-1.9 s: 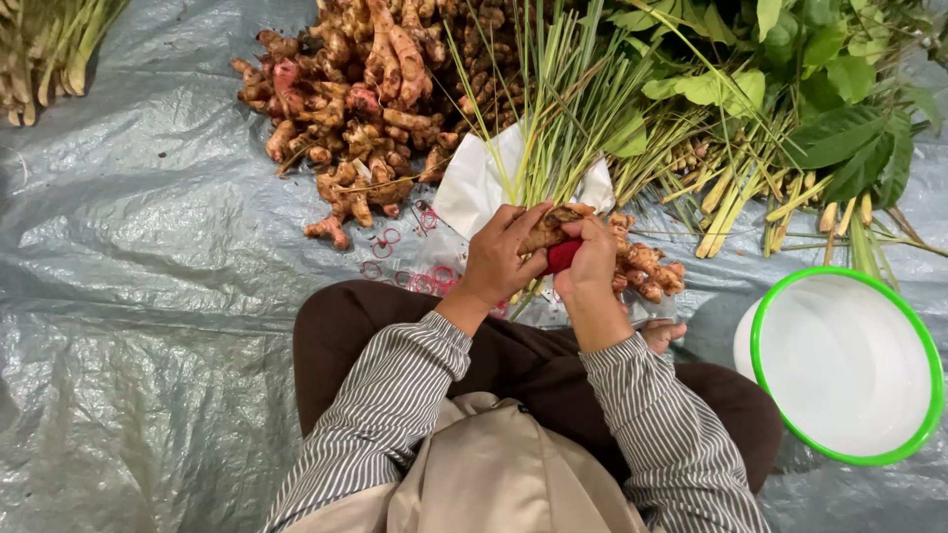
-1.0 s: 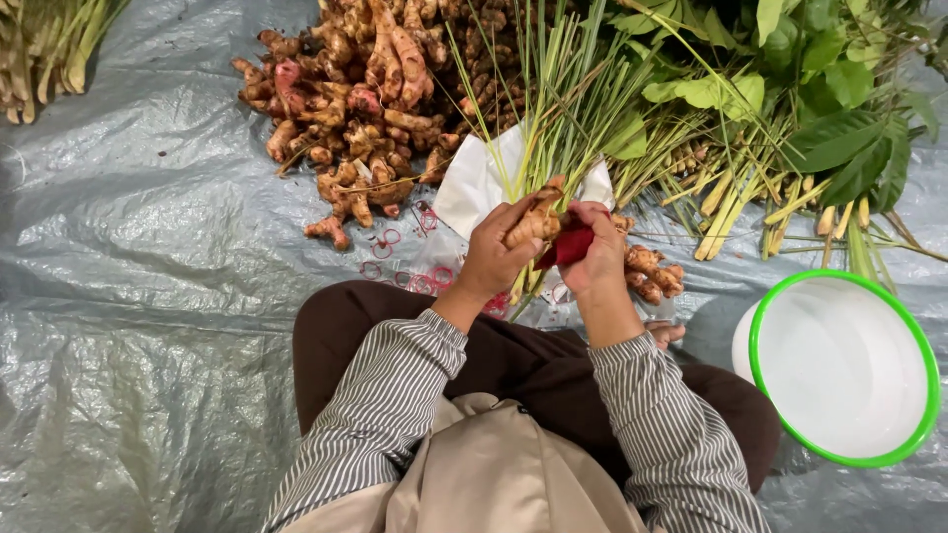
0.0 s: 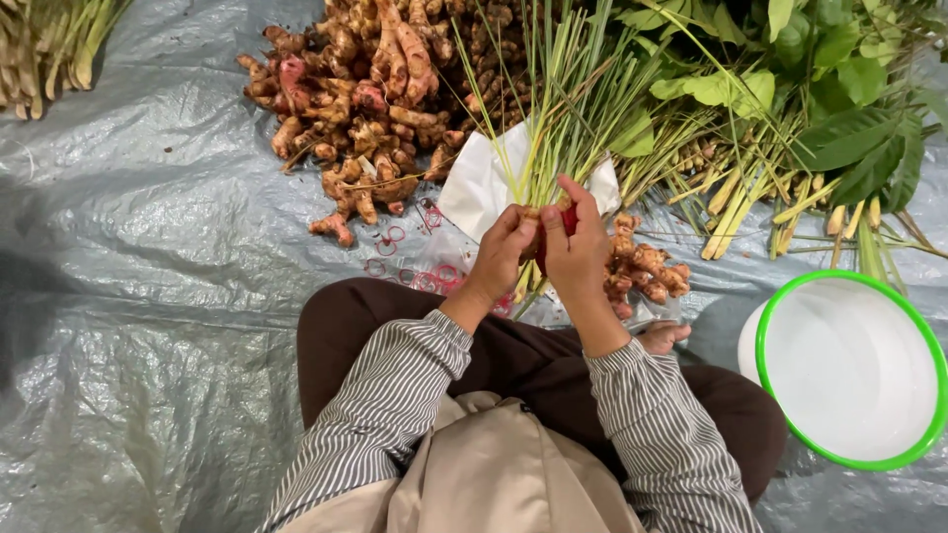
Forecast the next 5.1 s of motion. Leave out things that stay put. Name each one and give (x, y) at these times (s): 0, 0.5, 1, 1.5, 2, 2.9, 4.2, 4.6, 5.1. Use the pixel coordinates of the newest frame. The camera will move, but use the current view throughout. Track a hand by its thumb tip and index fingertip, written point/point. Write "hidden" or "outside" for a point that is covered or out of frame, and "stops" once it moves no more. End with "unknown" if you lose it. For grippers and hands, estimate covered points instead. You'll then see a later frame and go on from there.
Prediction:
knobby tan galangal root: (539, 222) (551, 237) (524, 209) (521, 228) (519, 238) (522, 246) (517, 219) (512, 227) (522, 238)
red cloth: (563, 227) (594, 228) (570, 227) (548, 240) (554, 249) (555, 260) (569, 240) (539, 250) (556, 242)
left hand: (533, 220)/(539, 225) (544, 237)/(548, 234) (508, 209)/(516, 219) (525, 231)/(525, 220) (532, 243)/(522, 221) (539, 248)/(528, 230) (496, 211)/(497, 211) (513, 225)/(506, 221) (525, 236)/(515, 221)
right hand: (547, 208)/(562, 177) (628, 186)/(606, 192) (566, 208)/(586, 158) (543, 229)/(539, 187) (550, 227)/(545, 214) (548, 234)/(532, 223) (568, 213)/(558, 178) (543, 228)/(536, 211) (568, 207)/(544, 221)

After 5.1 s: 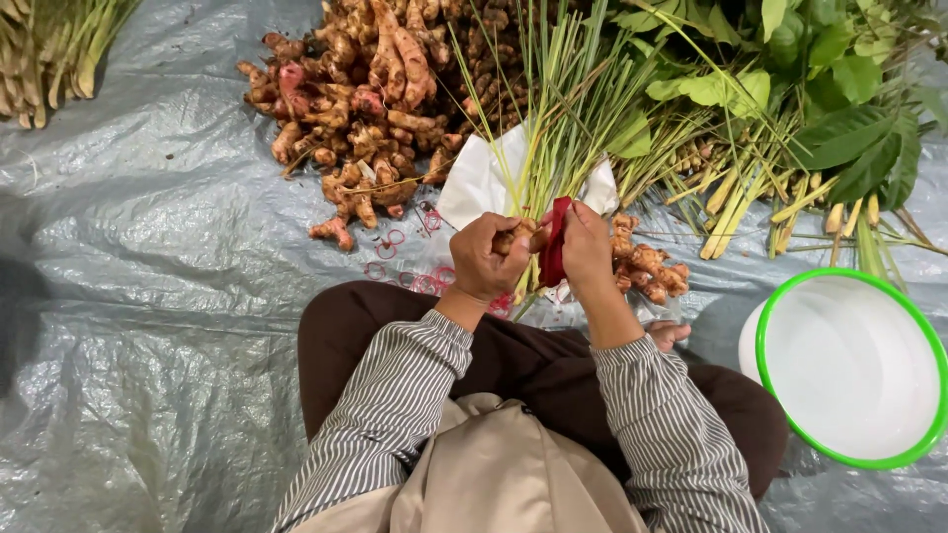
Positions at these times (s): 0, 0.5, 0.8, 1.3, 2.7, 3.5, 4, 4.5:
knobby tan galangal root: (521, 238) (509, 228) (531, 234) (527, 221) (531, 215) (535, 214) (498, 216) (491, 213)
red cloth: (555, 243) (548, 244) (568, 235) (533, 248) (587, 222) (555, 241) (522, 254) (514, 262)
left hand: (525, 237)/(515, 222) (504, 223)/(500, 218) (515, 216)/(517, 213) (515, 217)/(529, 202) (518, 205)/(525, 189) (526, 223)/(524, 201) (471, 205)/(498, 225) (468, 206)/(487, 220)
right hand: (568, 208)/(543, 221) (537, 217)/(543, 203) (576, 211)/(569, 210) (524, 226)/(534, 200) (619, 193)/(577, 183) (566, 207)/(555, 217) (531, 220)/(528, 236) (516, 228)/(513, 233)

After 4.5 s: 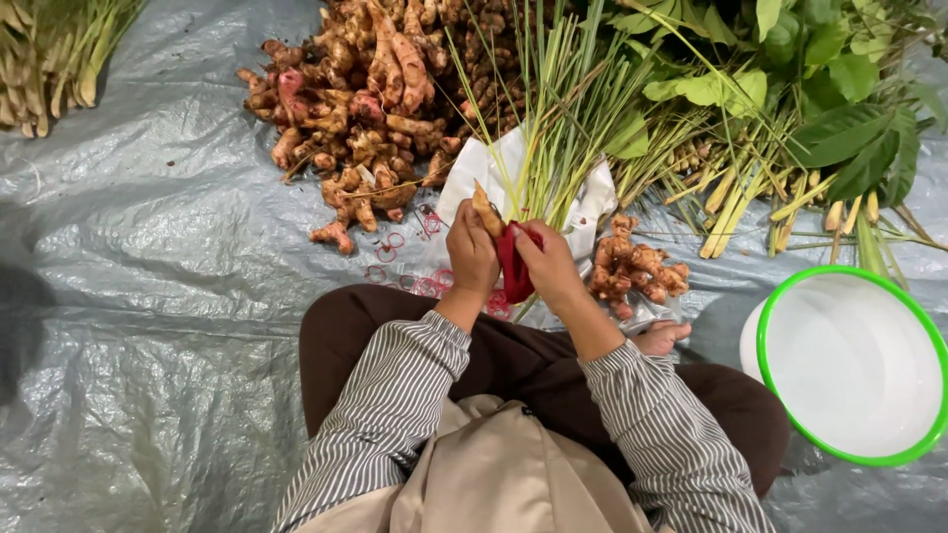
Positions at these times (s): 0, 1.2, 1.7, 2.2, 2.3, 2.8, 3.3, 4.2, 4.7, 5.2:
knobby tan galangal root: (489, 215) (514, 218) (512, 218) (521, 227) (526, 228) (514, 234) (518, 229) (516, 219) (523, 203) (516, 209)
red cloth: (512, 264) (578, 229) (517, 253) (541, 242) (548, 241) (536, 246) (536, 248) (555, 245) (543, 235) (549, 243)
left hand: (466, 208)/(486, 221) (481, 206)/(497, 181) (485, 211)/(494, 188) (510, 225)/(515, 194) (518, 225)/(521, 196) (518, 229)/(521, 198) (525, 235)/(497, 181) (502, 225)/(472, 176) (504, 210)/(505, 190) (484, 207)/(499, 198)
right hand: (514, 229)/(511, 234) (588, 193)/(575, 222) (510, 233)/(527, 202) (559, 205)/(552, 219) (563, 211)/(552, 227) (545, 209)/(542, 215) (536, 209)/(533, 211) (567, 203)/(542, 201) (565, 203)/(551, 198) (563, 206)/(551, 216)

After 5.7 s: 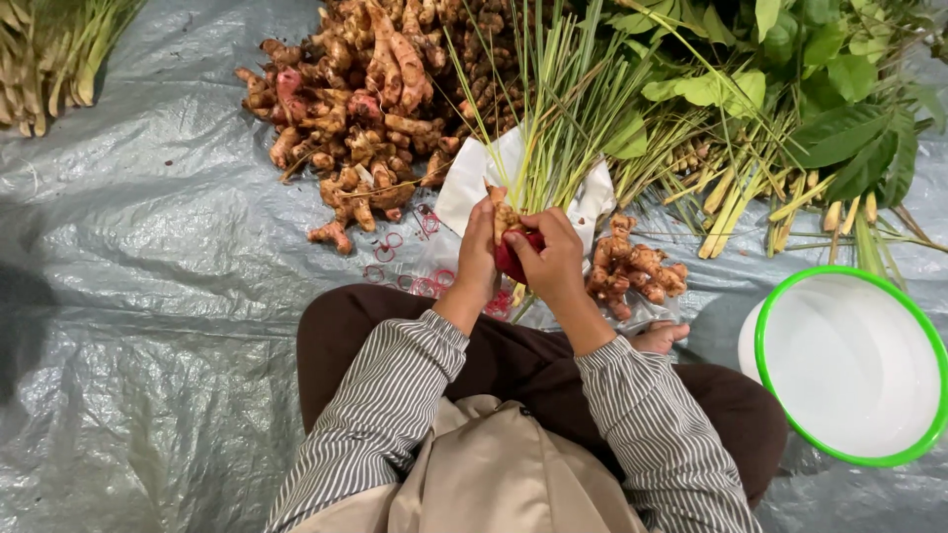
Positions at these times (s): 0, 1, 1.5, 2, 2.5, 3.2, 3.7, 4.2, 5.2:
knobby tan galangal root: (504, 216) (526, 239) (536, 221) (525, 230) (514, 240) (523, 262) (535, 256) (536, 252) (490, 213)
red cloth: (512, 256) (536, 246) (539, 260) (530, 253) (559, 251) (546, 254) (577, 243) (562, 253) (565, 235)
left hand: (486, 202)/(498, 189) (530, 223)/(544, 226) (526, 222)/(536, 198) (524, 225)/(537, 217) (500, 199)/(525, 212) (535, 226)/(515, 251) (536, 227)/(538, 254) (517, 213)/(539, 257) (483, 199)/(483, 197)
right hand: (507, 233)/(522, 220) (540, 209)/(546, 218) (517, 254)/(528, 180) (531, 218)/(536, 202) (550, 245)/(546, 194) (547, 211)/(546, 236) (601, 179)/(550, 215) (570, 192)/(558, 213) (588, 190)/(558, 185)

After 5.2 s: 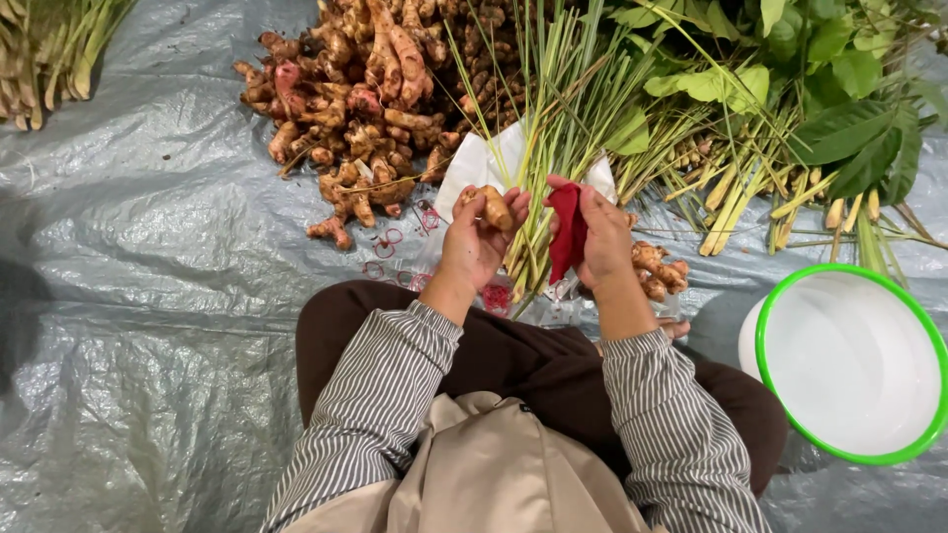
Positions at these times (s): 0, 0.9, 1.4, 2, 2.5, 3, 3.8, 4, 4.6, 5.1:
knobby tan galangal root: (490, 209) (487, 205) (494, 208) (493, 208) (503, 213) (492, 209) (495, 210) (509, 216) (589, 200) (620, 250)
red cloth: (566, 231) (536, 236) (524, 248) (524, 248) (535, 250) (525, 248) (532, 256) (535, 263) (617, 247) (628, 261)
left hand: (484, 195)/(484, 193) (499, 195)/(476, 194) (513, 204)/(485, 196) (524, 201)/(488, 191) (514, 207)/(488, 198) (516, 202)/(485, 196) (518, 201)/(486, 194) (519, 206)/(491, 194) (526, 218)/(505, 182) (514, 230)/(509, 224)
right hand: (590, 186)/(559, 181) (571, 190)/(538, 194) (527, 217)/(529, 219) (525, 219)/(532, 223) (548, 209)/(542, 219) (539, 211)/(539, 227) (545, 213)/(546, 224) (550, 206)/(544, 220) (613, 189)/(605, 186) (614, 290)/(618, 259)

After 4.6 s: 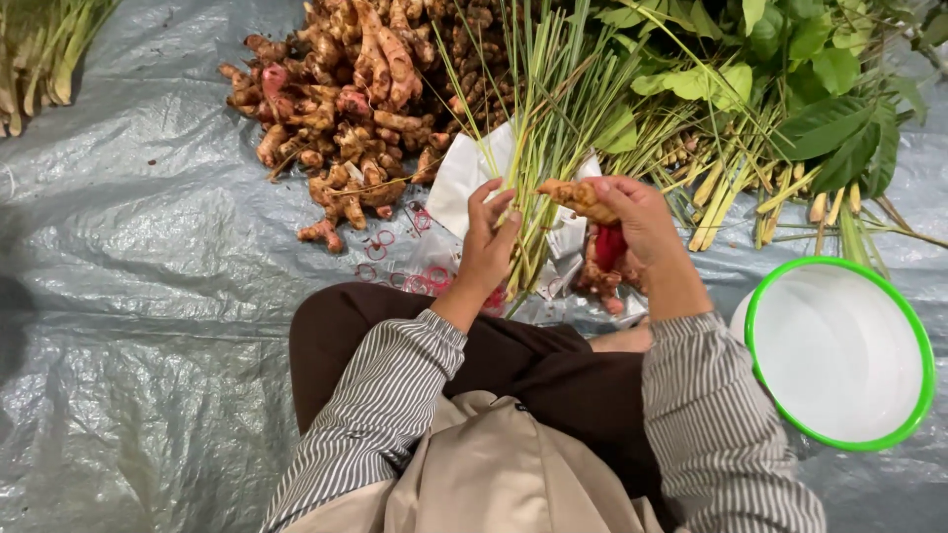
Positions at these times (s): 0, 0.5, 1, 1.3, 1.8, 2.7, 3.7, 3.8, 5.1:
knobby tan galangal root: (579, 198) (611, 248) stops
red cloth: (607, 244) (618, 257) (627, 267) (626, 270) (560, 242) (536, 227) (560, 215) (573, 210) (525, 255)
bunch of long lemongrass stalks: (542, 145) (542, 145) (542, 144) (540, 146) (542, 144) (503, 94) (469, 92) (462, 93) (336, 106)
white plastic bag: (496, 178) (496, 178) (496, 178) (496, 178) (496, 178) (519, 167) (526, 177) (530, 180) (522, 168)
left hand: (517, 217)/(496, 181) (506, 229)/(501, 223) (523, 236)/(499, 214) (530, 224)/(494, 201) (520, 201)/(499, 188) (544, 176)/(497, 149) (520, 166)/(503, 135) (502, 163)/(490, 149) (455, 146)/(438, 129)
right hand: (602, 187)/(595, 184) (605, 287)/(609, 256) (623, 282)/(634, 260) (602, 251)/(603, 238) (547, 205)/(573, 194) (525, 203)/(531, 176) (539, 199)/(560, 159) (556, 186)/(571, 159) (554, 188)/(528, 187)

